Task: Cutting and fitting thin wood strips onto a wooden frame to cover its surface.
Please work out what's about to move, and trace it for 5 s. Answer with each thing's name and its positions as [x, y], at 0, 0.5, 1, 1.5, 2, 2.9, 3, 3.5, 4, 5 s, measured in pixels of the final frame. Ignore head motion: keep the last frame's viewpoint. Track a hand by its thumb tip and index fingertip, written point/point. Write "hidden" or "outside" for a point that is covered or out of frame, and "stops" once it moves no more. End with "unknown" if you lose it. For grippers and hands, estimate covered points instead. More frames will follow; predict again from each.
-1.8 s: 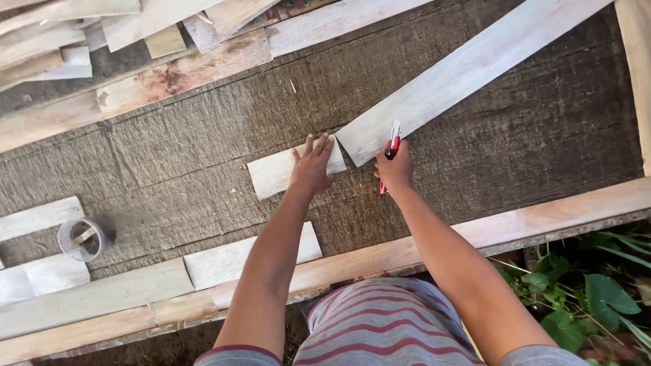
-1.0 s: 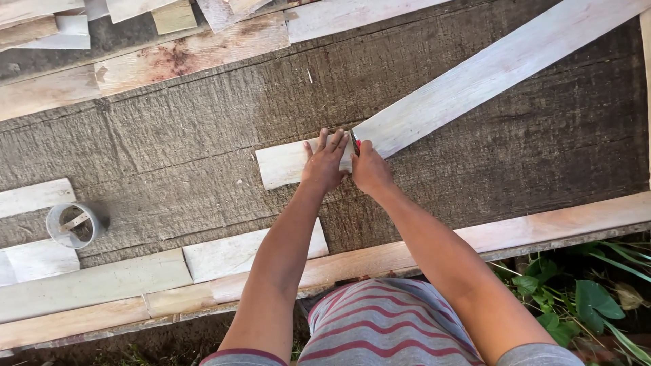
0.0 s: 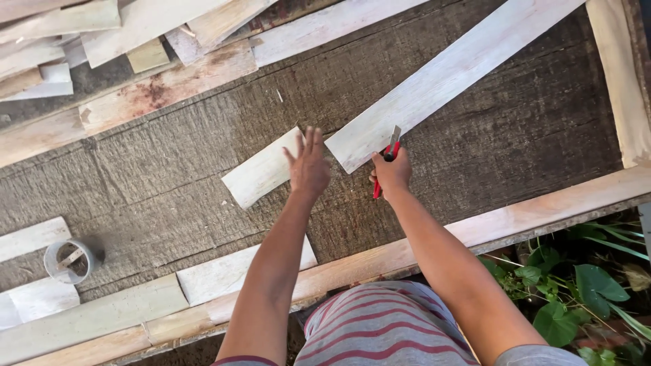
red utility knife: [389, 158] [394, 171] [408, 216] [406, 248] [384, 232] [371, 222] [371, 223] [366, 226] [368, 226] [373, 233]
long white wood strip: [455, 71] [455, 77] [447, 158] [452, 203] [452, 202] [444, 210] stops
left hand: [328, 158]/[318, 129] [331, 162]/[335, 152] [321, 207]/[325, 195] [322, 217]/[331, 207] [315, 218]/[325, 209] [310, 221]/[318, 216] [308, 221]/[316, 217] [301, 222]/[308, 218] [304, 227]/[309, 221] [303, 230]/[305, 224]
right hand: [375, 153]/[384, 156] [378, 166]/[387, 166] [391, 211]/[404, 207] [389, 240]/[404, 238] [380, 241]/[381, 221] [370, 248]/[366, 212] [370, 248]/[365, 213] [371, 249]/[360, 217] [376, 248]/[362, 216] [382, 249]/[366, 219]

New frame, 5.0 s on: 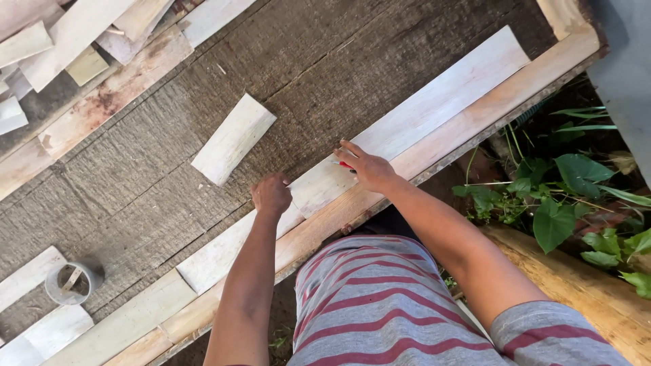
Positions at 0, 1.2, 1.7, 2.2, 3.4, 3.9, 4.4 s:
red utility knife: [348, 167] [513, 72] [537, 59] [553, 46] [554, 32] [578, 31] [579, 27]
left hand: [286, 190]/[287, 185] [456, 109]/[433, 76] [468, 106]/[465, 77] [472, 102]/[467, 75] [500, 80]/[473, 52] stops
right hand: [361, 179]/[337, 155] [507, 82]/[509, 70] [525, 69]/[532, 57] [538, 55]/[540, 48] [554, 39]/[540, 35] [559, 47]/[545, 43] [559, 45]/[546, 42]

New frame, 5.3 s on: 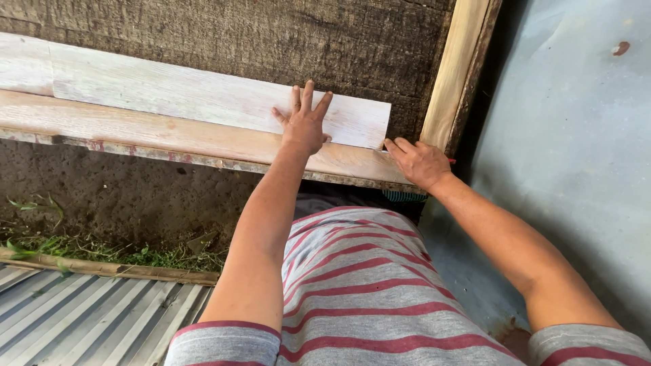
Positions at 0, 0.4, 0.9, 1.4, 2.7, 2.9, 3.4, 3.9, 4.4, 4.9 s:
red utility knife: [412, 157] [422, 158] [404, 143] [384, 145] [380, 154] [390, 183] [386, 165] [380, 154] [379, 153] [368, 143]
left hand: [327, 139]/[330, 94] [326, 138]/[330, 94] [326, 139]/[329, 94] [326, 139]/[328, 94] [326, 138]/[327, 91] [329, 139]/[327, 92] [309, 137]/[314, 86] [289, 131]/[294, 81] [287, 131]/[292, 82] [284, 128]/[291, 82]
right hand: [396, 156]/[386, 142] [402, 158]/[395, 145] [393, 152]/[404, 147] [377, 151]/[389, 153] [376, 160]/[383, 160] [384, 184]/[390, 190] [374, 159]/[388, 155] [367, 148]/[381, 150] [365, 148]/[380, 146] [360, 148]/[370, 139]

